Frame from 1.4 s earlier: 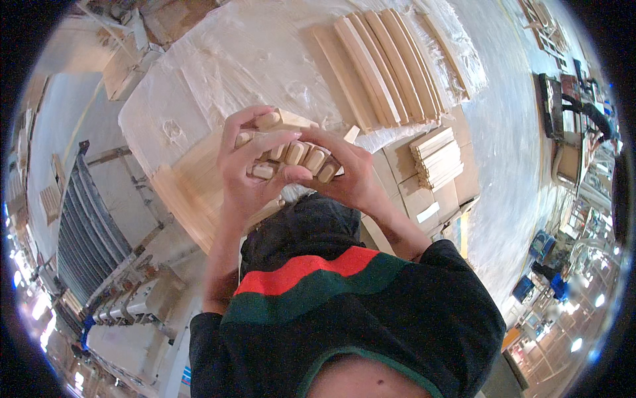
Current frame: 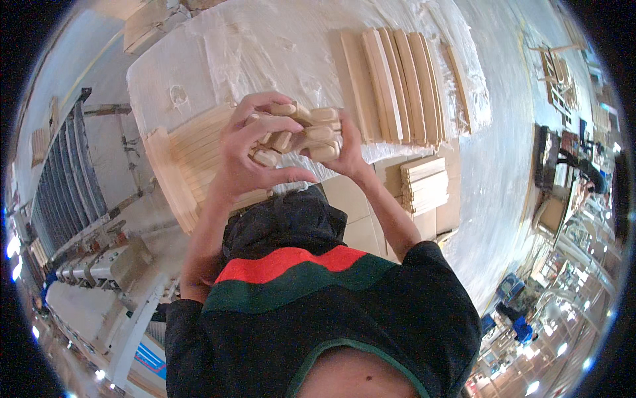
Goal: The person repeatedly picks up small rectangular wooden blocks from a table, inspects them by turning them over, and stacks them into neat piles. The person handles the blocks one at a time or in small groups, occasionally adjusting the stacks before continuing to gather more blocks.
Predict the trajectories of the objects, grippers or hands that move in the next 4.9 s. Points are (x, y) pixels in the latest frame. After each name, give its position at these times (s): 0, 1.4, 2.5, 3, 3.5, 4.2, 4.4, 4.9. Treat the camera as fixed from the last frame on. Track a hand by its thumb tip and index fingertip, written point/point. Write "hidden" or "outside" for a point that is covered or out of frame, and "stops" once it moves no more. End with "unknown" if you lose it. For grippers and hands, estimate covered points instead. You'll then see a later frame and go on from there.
small bunch of wooden slats: (322, 134) (217, 176) (190, 168) (195, 174) (192, 174) hidden hidden hidden
bundle of five wooden slats: (275, 137) (278, 182) (279, 178) (271, 178) (266, 176) (269, 154) (287, 174) (286, 164)
left hand: (313, 175)/(299, 126) (332, 190)/(323, 182) (317, 196)/(309, 187) (311, 195)/(304, 191) (315, 205)/(301, 192) (298, 160)/(274, 118) (303, 196)/(278, 134) (302, 129)/(280, 107)
right hand: (306, 152)/(324, 113) (238, 178)/(202, 181) (215, 186)/(188, 188) (196, 131)/(170, 127) (187, 126)/(164, 123) (351, 129)/(332, 155) (327, 128)/(279, 146) (289, 133)/(282, 130)

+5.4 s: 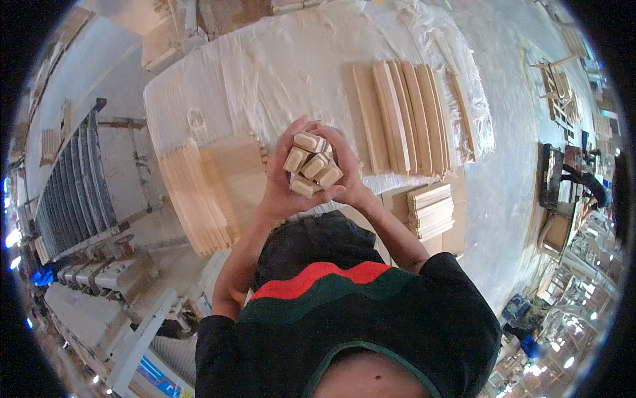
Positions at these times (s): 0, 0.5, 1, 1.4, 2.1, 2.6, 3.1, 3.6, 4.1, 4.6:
bundle of five wooden slats: (312, 164) (317, 178) (302, 175) (292, 177) (299, 172) (306, 157) (296, 159) (284, 177) (255, 199) (256, 185)
left hand: (342, 190)/(304, 119) (339, 190)/(321, 135) (324, 182)/(308, 130) (318, 190)/(284, 132) (318, 197)/(289, 165) (324, 210)/(299, 180) (324, 200)/(276, 145) (317, 213)/(252, 141) (233, 235)/(196, 232) (249, 247)/(258, 236)
right hand: (305, 180)/(319, 128) (310, 195)/(326, 138) (315, 192)/(320, 134) (337, 142)/(333, 119) (318, 203)/(293, 125) (298, 186)/(309, 116) (307, 204)/(311, 113) (291, 207)/(305, 135) (272, 216)/(221, 195) (255, 208)/(234, 228)

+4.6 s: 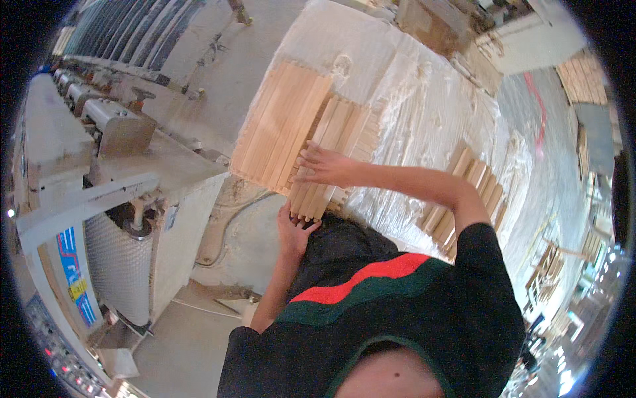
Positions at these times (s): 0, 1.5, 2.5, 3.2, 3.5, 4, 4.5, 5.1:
bundle of five wooden slats: (326, 159) (317, 143) (311, 146) hidden hidden hidden hidden hidden
bundle of pale wooden slats: (466, 201) (466, 201) (466, 201) (466, 201) (462, 192) (457, 192) (445, 187) (477, 224)
left hand: (285, 205)/(293, 201) (262, 184)/(252, 175) (267, 178)/(253, 174) (434, 186)/(430, 182) (445, 187)/(434, 184) (448, 185)/(440, 185) (438, 187)/(429, 179) (450, 239)/(475, 199)
right hand: (322, 178)/(292, 179) (339, 79)/(330, 72) (346, 85)/(343, 77) (448, 205)/(466, 216) (448, 204)/(465, 217) (459, 199)/(466, 215) (430, 194)/(435, 202) (443, 232)/(471, 210)

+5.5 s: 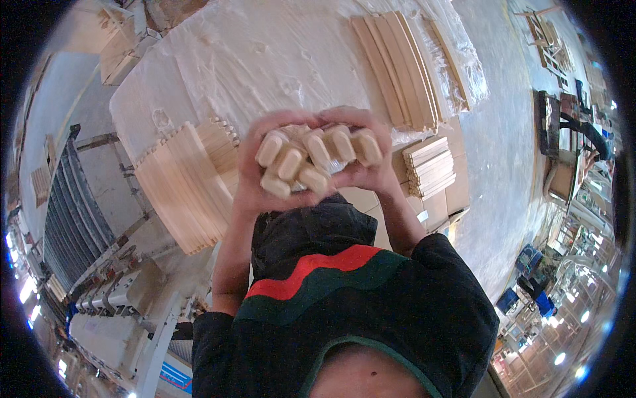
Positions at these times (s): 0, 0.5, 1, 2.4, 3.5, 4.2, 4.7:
bundle of pale wooden slats: (310, 157) (315, 144) (320, 145) (307, 155) (311, 142) (311, 136) (309, 134)
left hand: (331, 191)/(296, 117) (334, 178)/(293, 97) (337, 184)/(304, 105) (325, 182)/(290, 114) (338, 168)/(293, 106) (320, 184)/(314, 97) (320, 203)/(306, 92)
right hand: (316, 190)/(325, 116) (319, 177)/(326, 109) (326, 173)/(330, 106) (325, 171)/(323, 131) (328, 174)/(330, 138) (328, 163)/(329, 108) (327, 157)/(322, 75)

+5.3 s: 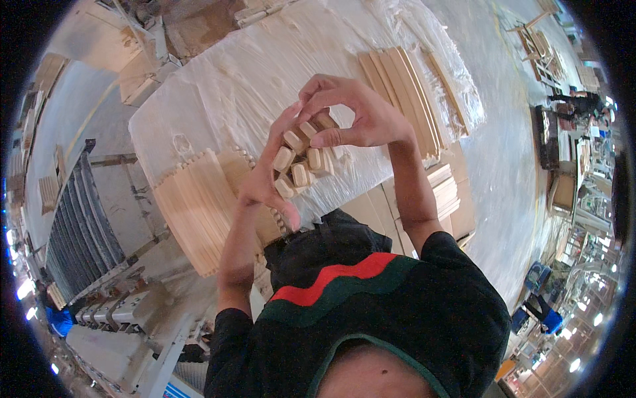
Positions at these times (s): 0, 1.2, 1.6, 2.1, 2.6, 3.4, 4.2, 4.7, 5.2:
bundle of pale wooden slats: (306, 156) (319, 148) (335, 179) (321, 166) (321, 177) (306, 177) (328, 176) (333, 175) (345, 181)
left hand: (308, 223)/(282, 101) (319, 214)/(317, 106) (361, 220)/(322, 139) (330, 238)/(310, 126) (324, 243)/(304, 134) (325, 236)/(298, 137) (343, 232)/(322, 140) (344, 235)/(323, 142) (353, 238)/(342, 147)
right hand: (315, 146)/(303, 122) (375, 152)/(356, 127) (375, 175)/(358, 148) (333, 205)/(340, 139) (341, 207)/(342, 169) (389, 128)/(402, 114) (347, 170)/(345, 137) (342, 172)/(357, 148) (372, 193)/(372, 142)

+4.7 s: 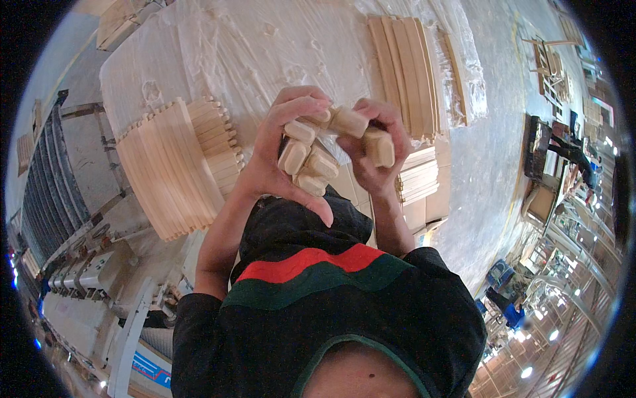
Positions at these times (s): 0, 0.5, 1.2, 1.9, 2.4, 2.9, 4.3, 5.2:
bundle of pale wooden slats: (322, 147) (336, 158) (328, 156) (433, 164) (407, 144) (337, 158) (214, 159) (204, 161)
few loose wooden slats: hidden hidden hidden (303, 51) (315, 82) (293, 86) stops
left hand: (326, 222)/(318, 105) (335, 227)/(342, 115) (303, 237)/(327, 113) (332, 77)/(302, 46) (335, 73)/(305, 42) (263, 150)/(297, 98) (233, 169)/(226, 142) (220, 140)/(213, 99)
right hand: (333, 144)/(356, 118) (371, 180)/(378, 114) (298, 187)/(353, 115) (454, 195)/(495, 126) (464, 165)/(463, 87) (403, 220)/(392, 120) (243, 199)/(240, 170) (217, 189)/(216, 172)

